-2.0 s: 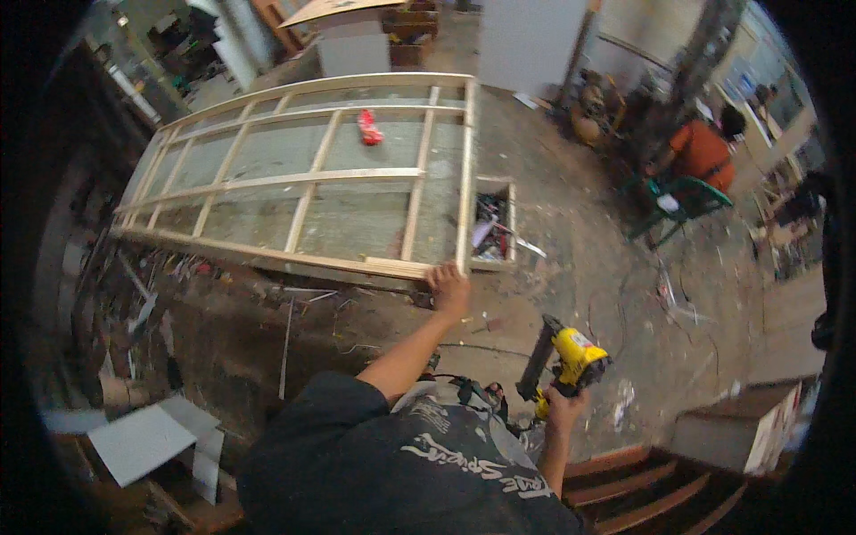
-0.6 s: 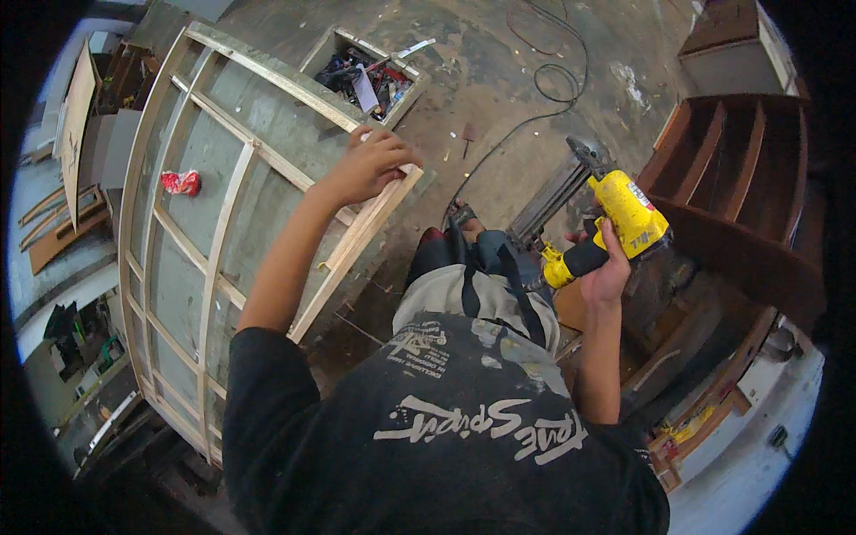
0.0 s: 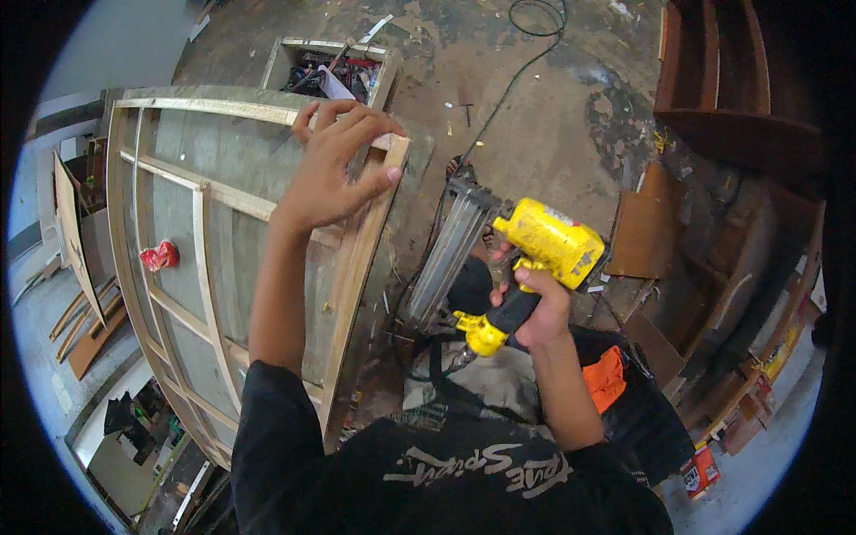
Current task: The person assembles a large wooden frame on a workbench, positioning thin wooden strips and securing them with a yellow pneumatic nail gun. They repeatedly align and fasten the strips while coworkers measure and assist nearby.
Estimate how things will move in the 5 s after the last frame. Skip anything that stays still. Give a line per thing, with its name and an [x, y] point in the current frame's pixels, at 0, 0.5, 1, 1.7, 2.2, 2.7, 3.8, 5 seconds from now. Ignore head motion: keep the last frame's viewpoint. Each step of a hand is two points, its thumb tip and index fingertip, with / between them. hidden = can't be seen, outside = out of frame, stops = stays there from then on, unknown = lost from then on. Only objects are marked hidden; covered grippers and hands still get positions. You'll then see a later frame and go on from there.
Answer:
yellow pneumatic nail gun: [542, 250] [530, 231] [528, 233] [524, 236] [524, 236] [524, 233] [527, 234] [588, 204]
dark air hose: [506, 96] [487, 92] [460, 83] [456, 83] [465, 86] [458, 88] [463, 85] [436, 314]
left hand: [394, 182]/[385, 139] [410, 186]/[396, 141] [404, 206]/[411, 136] [405, 239]/[394, 122] [376, 189]/[372, 127] [355, 161]/[371, 133] [403, 204]/[363, 141] [332, 166]/[352, 134]
right hand: [518, 274]/[505, 238] [515, 276]/[489, 229] [514, 283]/[488, 244] [510, 287]/[473, 249] [498, 290]/[470, 250] [504, 282]/[465, 250] [500, 287]/[473, 248] [578, 243]/[559, 204]

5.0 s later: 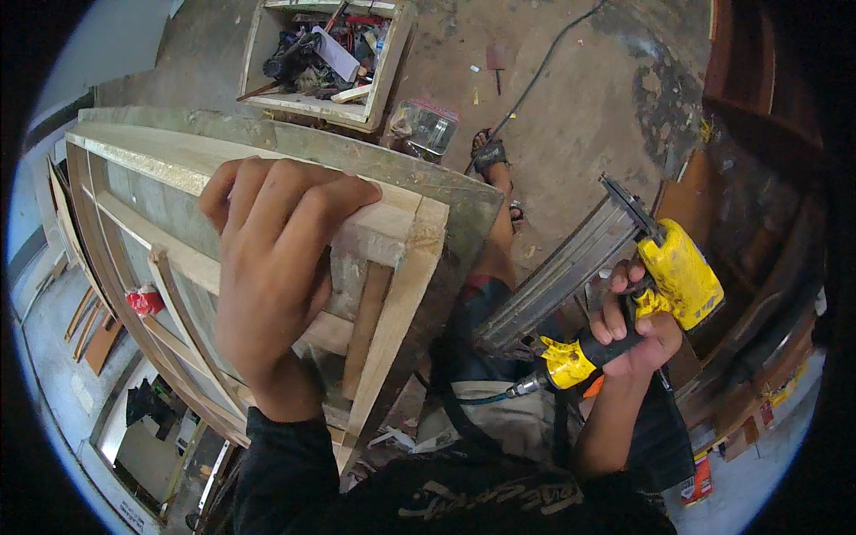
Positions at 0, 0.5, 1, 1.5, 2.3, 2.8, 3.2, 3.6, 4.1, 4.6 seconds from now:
yellow pneumatic nail gun: [669, 278] [674, 287] [667, 290] [665, 291] [666, 291] [664, 292] [663, 293] [641, 319] [625, 319] [621, 326]
dark air hose: [475, 400] [481, 406] [482, 405] [485, 400] [487, 398] [485, 397] [484, 398] [478, 403] [549, 99] [546, 92]
left hand: [326, 240]/[353, 190] [320, 225]/[354, 162] [421, 286]/[413, 184] [418, 265]/[430, 219] [417, 259]/[437, 210] [422, 265]/[431, 213] [417, 288]/[400, 165] [362, 224]/[382, 177] [480, 295]/[418, 183] [481, 311]/[408, 200]
right hand: [649, 328]/[634, 269] [653, 335]/[639, 278] [645, 337]/[627, 278] [641, 344]/[623, 286] [640, 344]/[619, 286] [638, 346]/[619, 287] [635, 348]/[617, 289] [604, 385]/[580, 329] [594, 386]/[568, 327] [583, 389]/[555, 337]

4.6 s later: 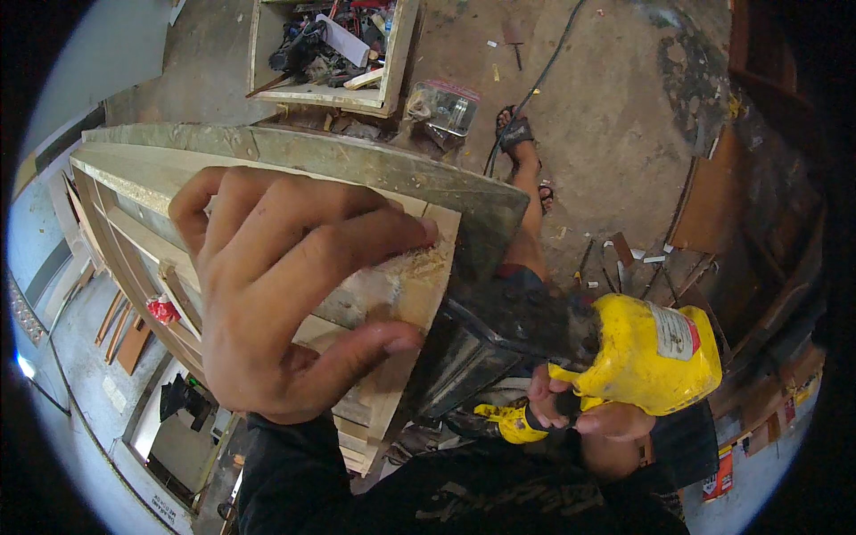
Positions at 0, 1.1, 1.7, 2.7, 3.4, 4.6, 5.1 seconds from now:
yellow pneumatic nail gun: [635, 357] [634, 353] [606, 360] [612, 390] [596, 369] [597, 358] [704, 356]
dark air hose: [546, 70] [552, 40] [428, 457] [604, 98] [462, 493] [469, 465] [509, 457]
left hand: [443, 363]/[363, 228] [437, 363]/[366, 248] [428, 356]/[394, 288] [442, 381]/[381, 292] [420, 345]/[281, 136] [434, 370]/[281, 144] [397, 337]/[373, 201]
right hand: [584, 424]/[557, 366] [588, 439]/[557, 358] [565, 425]/[534, 358] [559, 459]/[534, 395] [562, 440]/[535, 351] [562, 430]/[527, 356] [683, 389]/[683, 339]

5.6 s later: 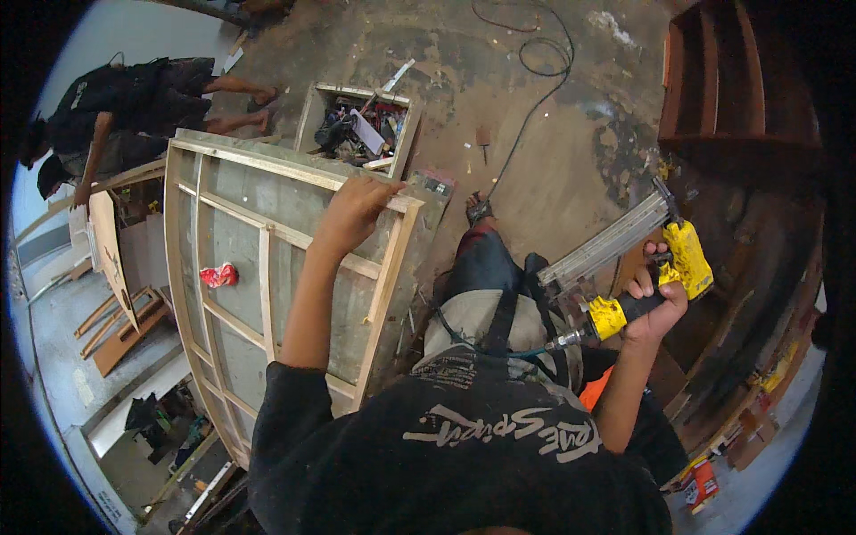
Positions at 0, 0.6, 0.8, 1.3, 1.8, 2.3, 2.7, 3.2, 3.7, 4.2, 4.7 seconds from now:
yellow pneumatic nail gun: [682, 262] [689, 229] [689, 219] [662, 153] [636, 107] outside [582, 24] [566, 12] outside outside outside
dark air hose: [488, 353] [510, 331] [515, 331] [522, 311] [541, 273] [566, 170] [527, 210] [498, 129] [495, 83] [382, 38] [309, 41]
left hand: [378, 206]/[401, 185] [378, 233]/[389, 220] [377, 256]/[364, 235] [418, 282]/[402, 276] [437, 290]/[423, 285] [434, 283]/[419, 277] [437, 286]/[424, 279] [504, 181]/[453, 182] [466, 193]/[453, 194] [228, 128]/[201, 153] [228, 145]/[221, 157]
right hand: [665, 291]/[662, 246] [672, 255]/[664, 205] [672, 247]/[662, 198] [654, 185]/[632, 141] [636, 139]/[606, 98] [623, 13]/outside [584, 43]/[553, 23] outside/[549, 4] outside outside outside

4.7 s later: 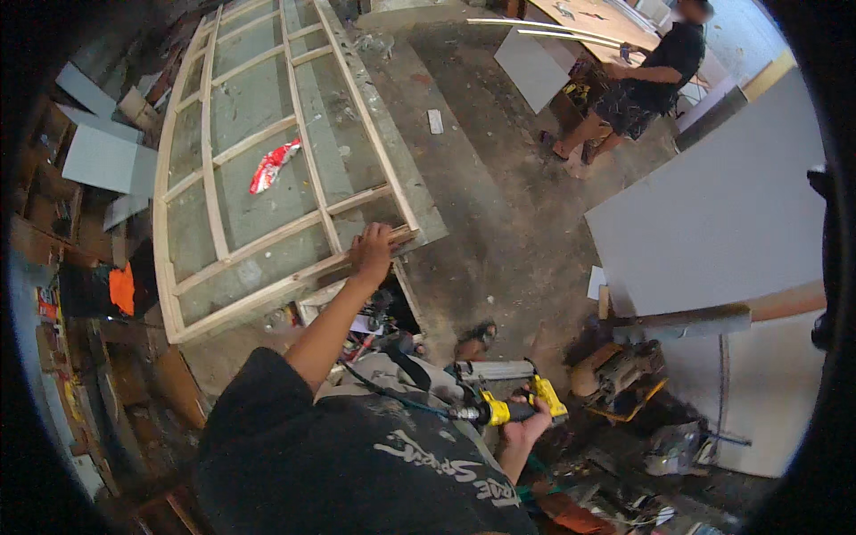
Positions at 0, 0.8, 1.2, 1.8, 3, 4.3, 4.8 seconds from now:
yellow pneumatic nail gun: [539, 399] [543, 219] [532, 217] [497, 216] [498, 197] [495, 210] [496, 209]
dark air hose: [395, 395] [490, 353] [459, 358] [457, 327] [447, 332] [470, 306] [474, 296]
left hand: [392, 245]/[387, 231] [407, 248]/[392, 222] [401, 256]/[398, 237] [409, 261]/[407, 244] [428, 258]/[435, 225] [425, 233]/[426, 211] [428, 231]/[417, 212]
right hand: [539, 398]/[537, 387] [542, 223]/[530, 220] [532, 227]/[520, 228] [497, 227]/[485, 227] [504, 216]/[486, 211] [504, 232]/[482, 228] [506, 233]/[483, 229]

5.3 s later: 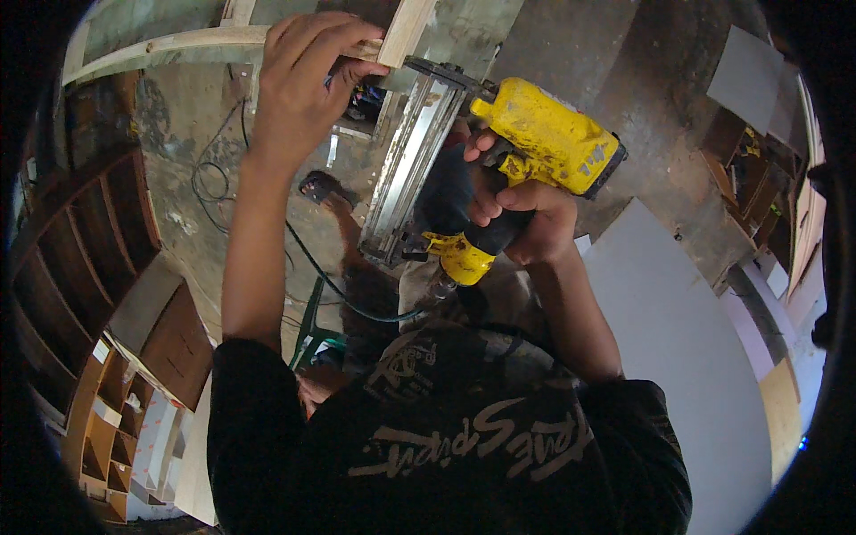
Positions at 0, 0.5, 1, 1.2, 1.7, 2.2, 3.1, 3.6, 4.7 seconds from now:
yellow pneumatic nail gun: [542, 138] [543, 136] [543, 134] [542, 136] [548, 137] [545, 135] [545, 131] [545, 128] [690, 259]
dark air hose: [328, 281] [322, 322] [310, 305] [312, 323] [320, 294] [317, 290] [326, 280] [327, 284] [426, 380]
left hand: [368, 61]/[371, 29] [375, 51]/[375, 27] [378, 52]/[384, 22] [388, 52]/[382, 21] [379, 45]/[394, 30] [365, 46]/[383, 46] [363, 41]/[359, 13] [371, 42]/[353, 5] [297, 53]/[277, 12]
right hand: [512, 203]/[482, 141] [519, 206]/[490, 143] [520, 209]/[490, 141] [525, 209]/[493, 142] [524, 210]/[492, 140] [529, 208]/[493, 137] [525, 202]/[489, 137] [533, 200]/[490, 133] [671, 302]/[676, 238]

